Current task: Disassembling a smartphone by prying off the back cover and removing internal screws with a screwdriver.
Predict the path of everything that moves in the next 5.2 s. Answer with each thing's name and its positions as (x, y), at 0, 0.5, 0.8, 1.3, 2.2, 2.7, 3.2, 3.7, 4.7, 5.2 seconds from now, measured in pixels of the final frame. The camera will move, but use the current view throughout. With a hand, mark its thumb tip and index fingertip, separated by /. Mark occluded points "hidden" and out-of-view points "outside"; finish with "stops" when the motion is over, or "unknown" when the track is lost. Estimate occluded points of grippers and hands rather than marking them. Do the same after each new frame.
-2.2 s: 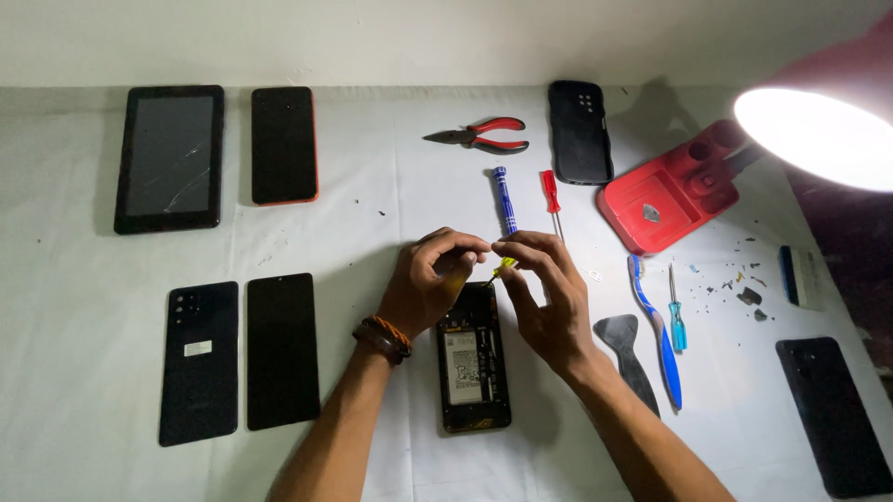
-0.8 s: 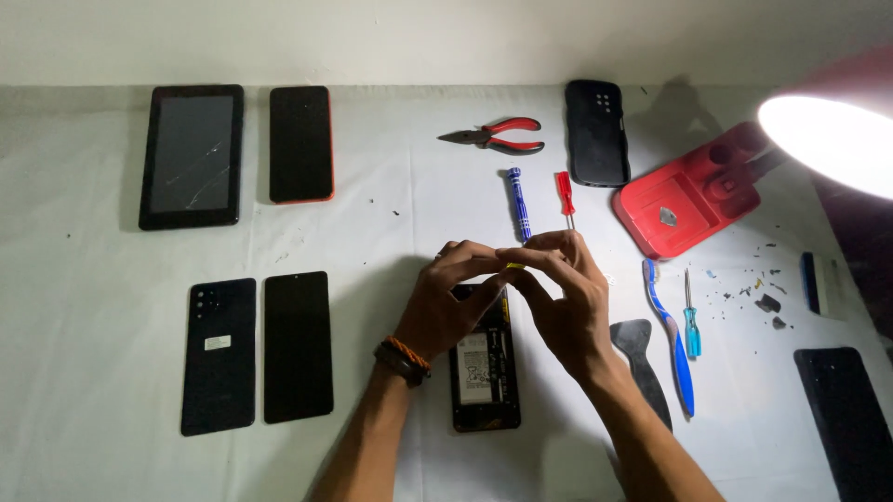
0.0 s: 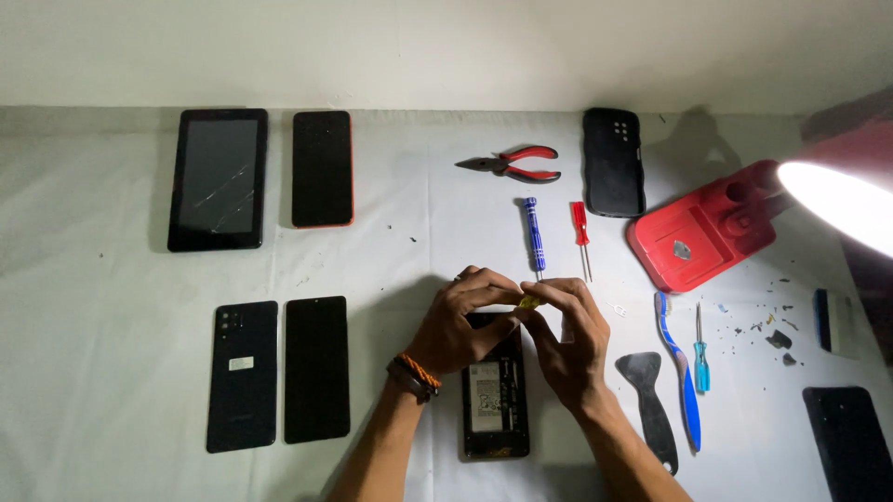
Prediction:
left hand: (521, 311)/(532, 300) (522, 316)/(531, 306) (519, 314)/(529, 308) (521, 316)/(531, 305) (518, 314)/(531, 305) (519, 316)/(528, 306) (520, 312)/(529, 304) (520, 313)/(530, 300) (528, 317)/(515, 309) (528, 316)/(518, 307)
right hand: (519, 308)/(524, 280) (530, 312)/(534, 296) (526, 317)/(525, 299) (531, 311)/(521, 293) (537, 308)/(528, 287) (535, 312)/(527, 284) (527, 310)/(526, 284) (526, 313)/(527, 289) (513, 312)/(524, 278) (515, 313)/(525, 275)

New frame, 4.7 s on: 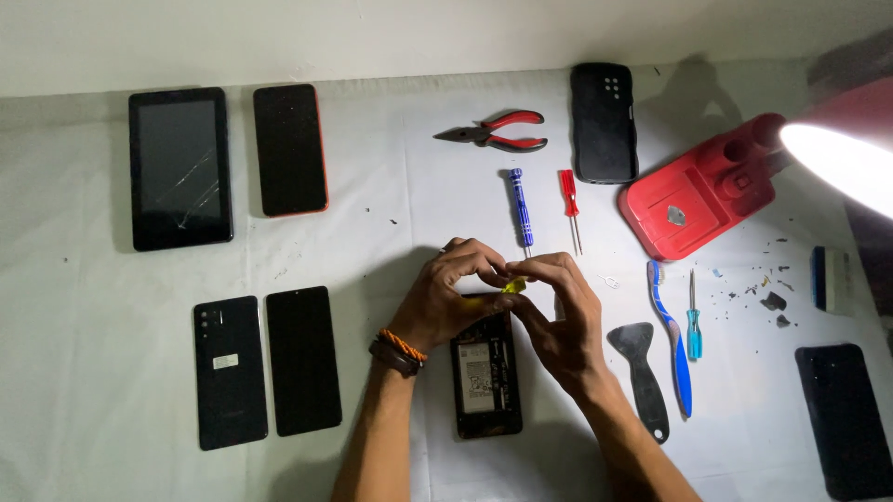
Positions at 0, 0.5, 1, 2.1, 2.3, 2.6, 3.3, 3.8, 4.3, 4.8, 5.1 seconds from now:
small yellow screwdriver: (513, 287) (513, 285) (517, 287) (511, 287) (513, 289) (520, 284) (489, 288) stops
left hand: (515, 298)/(502, 291) (516, 297)/(505, 288) (514, 296)/(516, 281) (509, 296)/(516, 286) (515, 299)/(510, 285) (485, 273)/(493, 255) (462, 262)/(472, 247) (463, 262)/(473, 248) (451, 260)/(463, 256) (436, 262)/(446, 263) (438, 266)/(450, 264)
right hand: (499, 295)/(509, 261) (501, 296)/(509, 258) (516, 292)/(521, 264) (511, 293)/(510, 274) (511, 294)/(513, 273) (522, 288)/(527, 259) (489, 291)/(489, 268) (482, 292)/(482, 268) (471, 298)/(489, 278) (478, 294)/(478, 273) (484, 292)/(478, 269)

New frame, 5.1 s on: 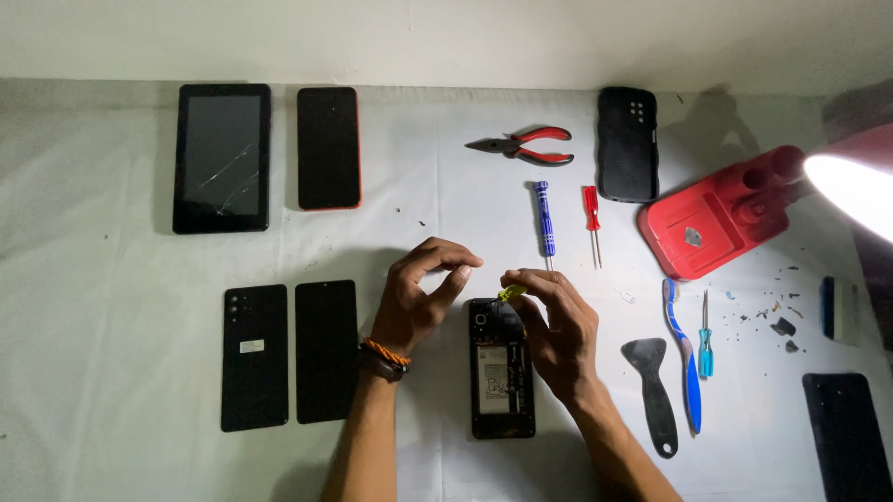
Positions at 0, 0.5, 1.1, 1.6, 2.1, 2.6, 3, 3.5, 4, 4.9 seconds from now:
small yellow screwdriver: (509, 293) (512, 289) (506, 295) (506, 295) (505, 294) (511, 290) (501, 298) (493, 305) (504, 293) (504, 289)
left hand: (468, 267)/(479, 266) (472, 269)/(481, 267) (490, 304)/(499, 293) (492, 302)/(500, 297) (491, 303)/(498, 300) (494, 292)/(499, 285) (494, 292)/(503, 280) (498, 299)/(510, 291) (504, 301)/(499, 286) (500, 299)/(506, 283)
right hand: (510, 295)/(507, 272) (509, 289)/(512, 263) (519, 292)/(505, 271) (522, 293)/(505, 273) (520, 292)/(503, 274) (505, 292)/(506, 270) (509, 293)/(490, 283) (508, 294)/(485, 278) (501, 298)/(492, 276) (516, 289)/(502, 277)

